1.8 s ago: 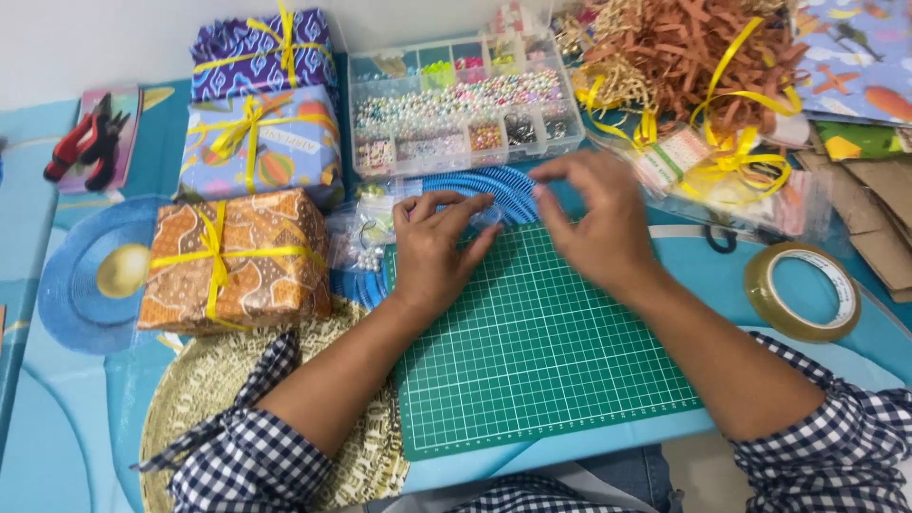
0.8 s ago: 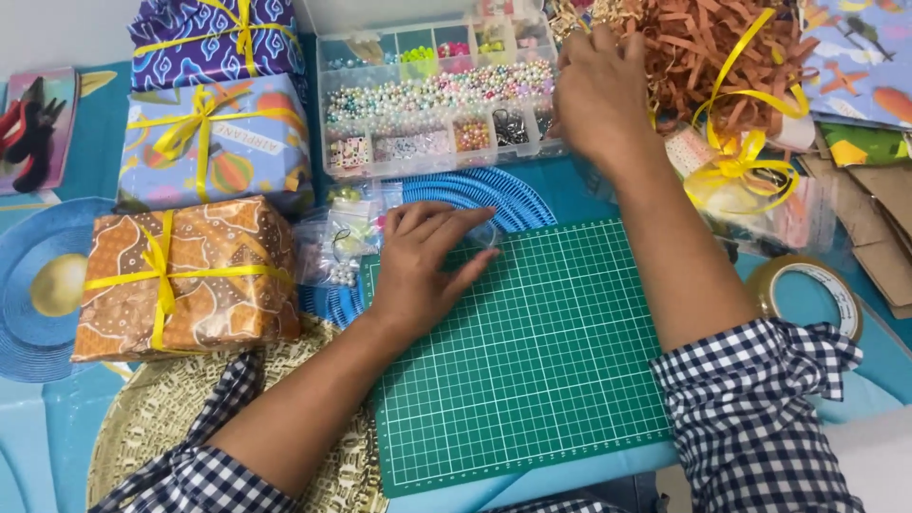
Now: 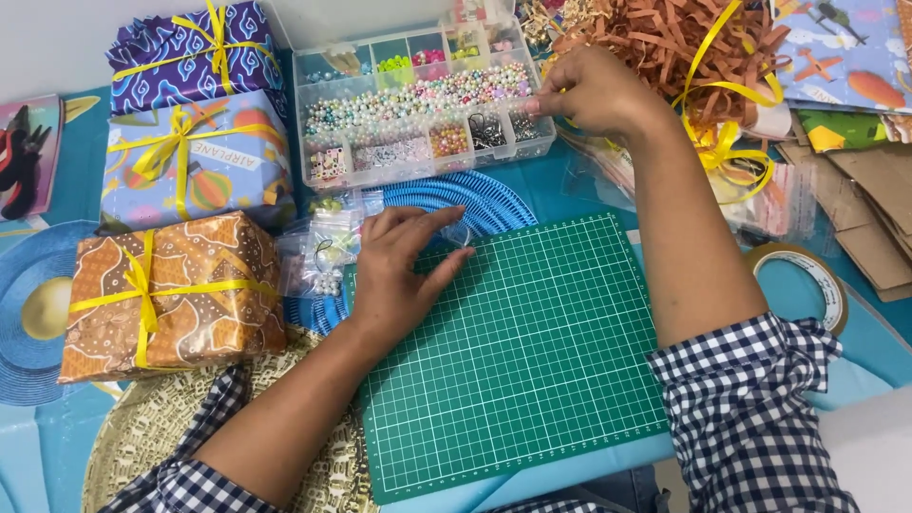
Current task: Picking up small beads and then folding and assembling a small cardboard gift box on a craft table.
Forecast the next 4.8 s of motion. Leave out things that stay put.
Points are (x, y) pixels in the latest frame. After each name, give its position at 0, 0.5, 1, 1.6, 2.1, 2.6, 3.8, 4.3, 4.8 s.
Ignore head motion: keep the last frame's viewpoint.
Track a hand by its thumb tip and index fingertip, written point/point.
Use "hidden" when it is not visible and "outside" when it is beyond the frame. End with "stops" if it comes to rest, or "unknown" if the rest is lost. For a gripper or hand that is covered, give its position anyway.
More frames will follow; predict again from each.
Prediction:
small clear plastic zip bag: (455, 232) (453, 229) (449, 230) (456, 229) (458, 229) (456, 228) (434, 227) (459, 216) (448, 213)
left hand: (471, 256)/(460, 211) (468, 251)/(454, 206) (465, 247)/(451, 212) (470, 248)/(455, 206) (475, 249)/(459, 204) (475, 246)/(459, 201) (463, 239)/(443, 201) (453, 228)/(453, 207) (438, 216)/(435, 200)
right hand: (523, 110)/(538, 120) (500, 128)/(505, 131) (446, 217)/(450, 215) (561, 110)/(549, 111) (533, 111)/(535, 106) (551, 106)/(542, 104) (454, 234)/(451, 205) (464, 205)/(465, 177) (462, 206)/(459, 203)

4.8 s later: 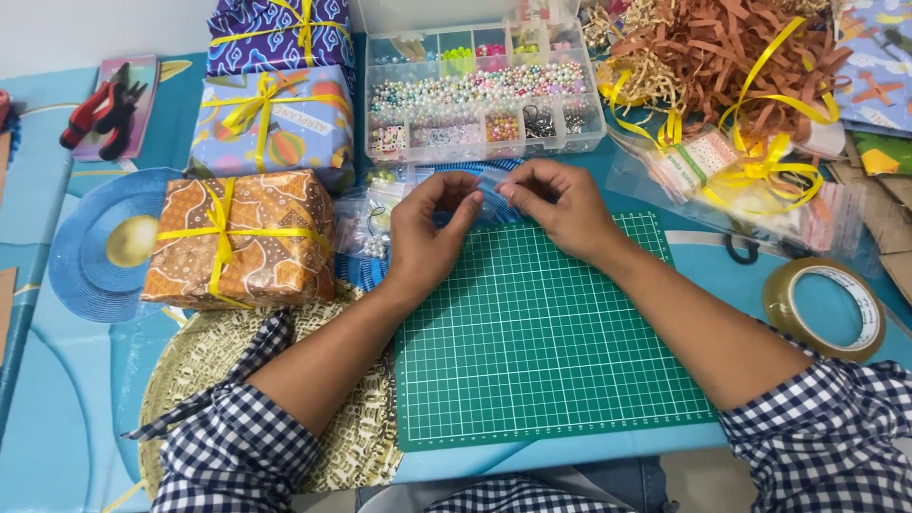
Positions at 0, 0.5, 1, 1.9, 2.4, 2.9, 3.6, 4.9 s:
small clear plastic zip bag: (490, 197) (490, 207) (491, 212) (488, 216) (491, 204) (492, 209) (478, 195) hidden
left hand: (481, 197)/(481, 181) (484, 199)/(484, 196) (487, 204)/(486, 204) (488, 202)/(480, 206) (483, 195)/(481, 195) (490, 200)/(487, 202) (551, 331)/(537, 318) (489, 227)/(482, 205)
right hand: (504, 192)/(502, 189) (496, 203)/(495, 204) (497, 207)/(494, 202) (493, 209)/(492, 209) (498, 196)/(499, 192) (496, 201)/(493, 199) (491, 188)/(494, 167) (484, 198)/(485, 184)

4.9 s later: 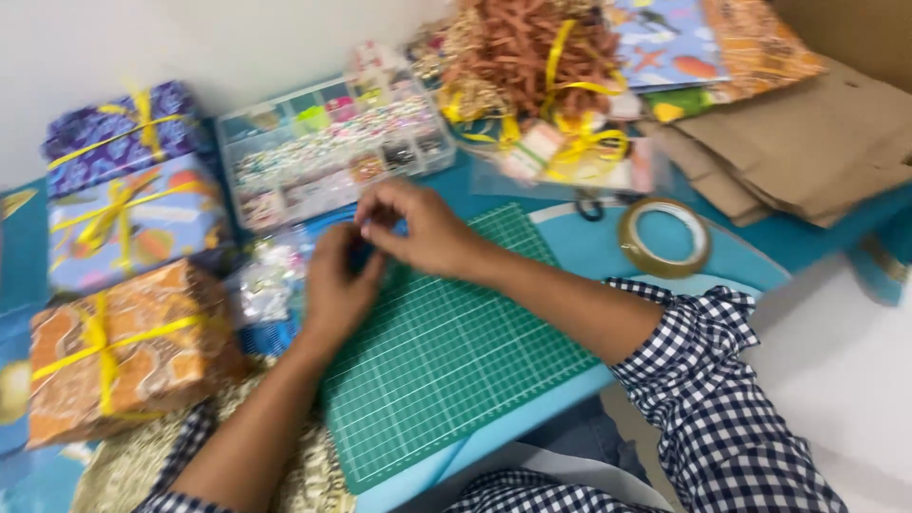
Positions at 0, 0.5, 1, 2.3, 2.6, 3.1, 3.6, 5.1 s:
brown die-cut cardboard box blank: (784, 143) (784, 143) (784, 143) (784, 143) (784, 143) (807, 116) (824, 106) (796, 109)
left hand: (386, 252)/(372, 235) (372, 245)/(373, 241) (508, 299)/(534, 298) (533, 280)/(540, 271) (531, 281)/(538, 268) (529, 278)/(534, 267) (526, 275)/(532, 263) (766, 137)/(763, 151)
right hand: (365, 227)/(361, 215) (790, 213)/(798, 207) (785, 197)/(786, 165) (751, 170)/(762, 150) (730, 168)/(732, 151) (739, 146)/(736, 142) (785, 99)/(783, 112) (852, 155)/(814, 123)

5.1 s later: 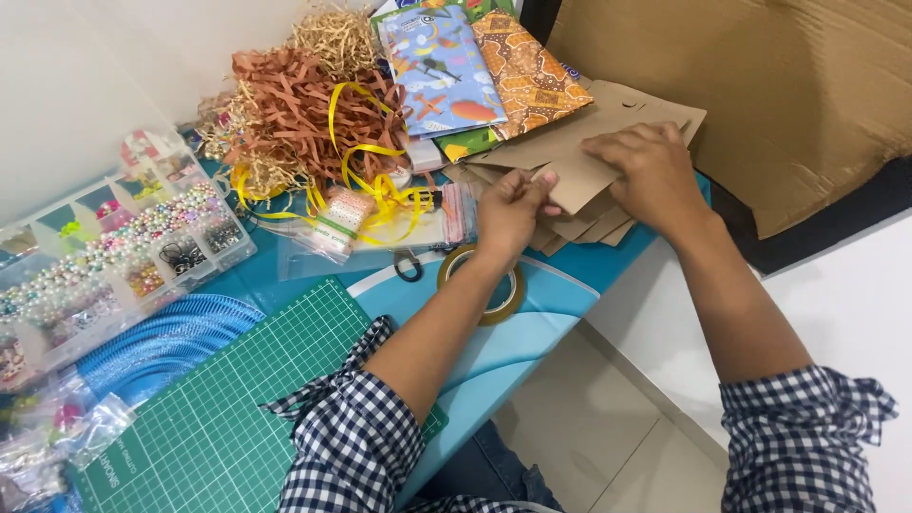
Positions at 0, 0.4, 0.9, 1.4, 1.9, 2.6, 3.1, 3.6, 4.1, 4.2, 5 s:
brown die-cut cardboard box blank: (584, 131) (584, 94) (604, 55) (484, 173) (321, 476) (236, 474) (213, 510) (245, 486) (224, 505) outside outside
left hand: (549, 173)/(554, 182) (560, 229)/(537, 189) (557, 223)/(523, 215) (116, 347)/(287, 221) outside outside outside outside outside outside outside
right hand: (625, 174)/(588, 151) (623, 90)/(587, 84) outside (628, 183)/(647, 129) (475, 420)/(450, 413) (439, 407)/(429, 389) (431, 473)/(403, 483) (418, 463)/(404, 478) (423, 470)/(413, 478) (423, 473)/(407, 490) (396, 504)/(384, 511)

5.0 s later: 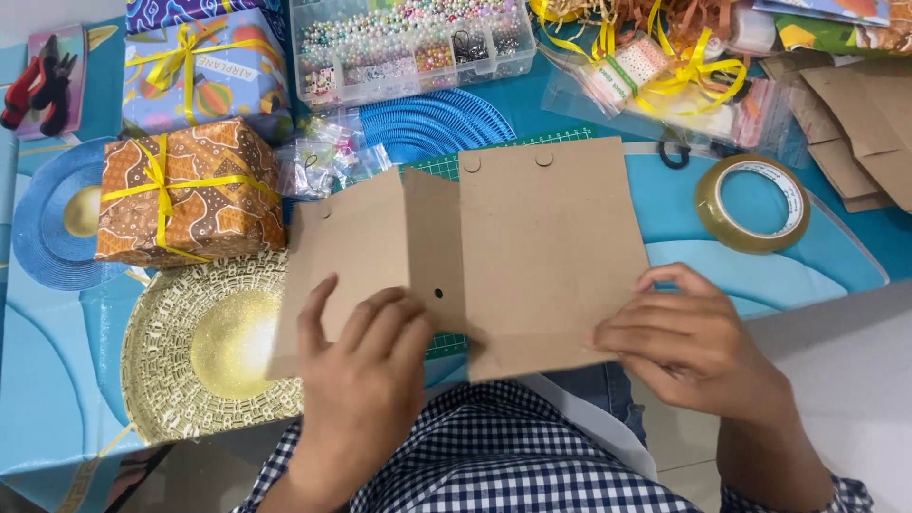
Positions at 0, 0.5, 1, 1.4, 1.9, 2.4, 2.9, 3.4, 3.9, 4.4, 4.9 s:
brown die-cut cardboard box blank: (473, 261) (486, 243) (486, 241) (483, 239) (472, 243) (470, 231) (471, 233) (476, 240) (474, 240) (469, 226) (463, 221)
left hand: (411, 326)/(430, 328) (465, 327)/(474, 333) (472, 322)/(485, 327) (468, 331)/(483, 298) (464, 332)/(483, 290) (465, 326)/(476, 315) (476, 319)/(462, 329) (477, 321)/(469, 332) (477, 320)/(477, 327) (465, 296)/(470, 303) (464, 287)/(477, 293)
right hand: (601, 346)/(592, 345) (568, 336)/(556, 315) (539, 339)/(542, 327) (533, 326)/(548, 321) (510, 316)/(504, 324) (502, 315)/(503, 323) (499, 337)/(498, 349) (507, 339)/(505, 355) (500, 341)/(500, 349) (491, 304)/(491, 311) (500, 295)/(484, 302)

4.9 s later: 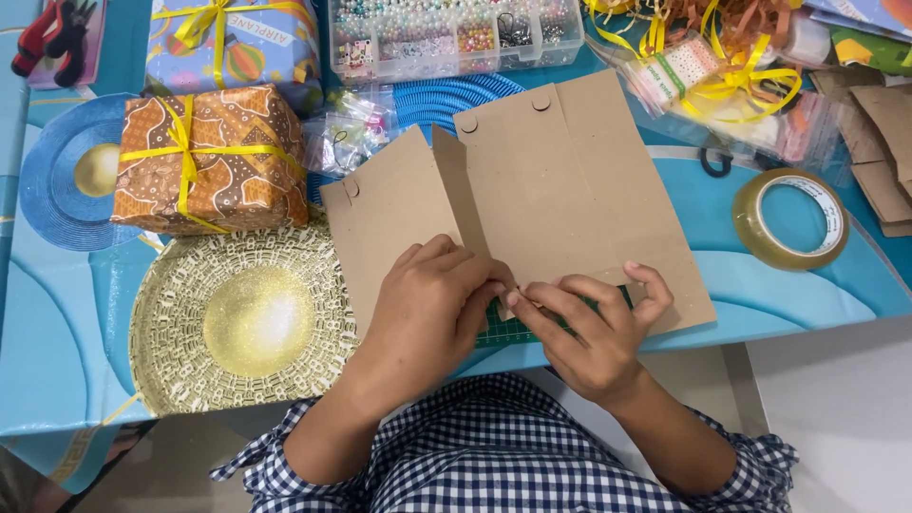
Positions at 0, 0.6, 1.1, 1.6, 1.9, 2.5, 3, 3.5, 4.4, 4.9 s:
brown die-cut cardboard box blank: (499, 214) (492, 202) (511, 209) (515, 207) (512, 204) (507, 199) (510, 198) (516, 198) (556, 213) (547, 211)
left hand: (495, 281)/(507, 288) (496, 286)/(497, 279) (485, 279)/(494, 285) (485, 264)/(476, 282) (465, 260)/(467, 279) (465, 254)/(469, 280) (484, 261)/(488, 276) (483, 258)/(491, 268) (480, 277)/(482, 294) (489, 265)/(495, 272)
right hand: (531, 292)/(513, 298) (530, 303)/(578, 259) (538, 306)/(551, 305) (525, 292)/(531, 302) (507, 288)/(511, 290) (514, 277)/(518, 287) (517, 277)/(522, 285) (510, 290)/(516, 276) (503, 353)/(522, 317) (514, 346)/(512, 293)

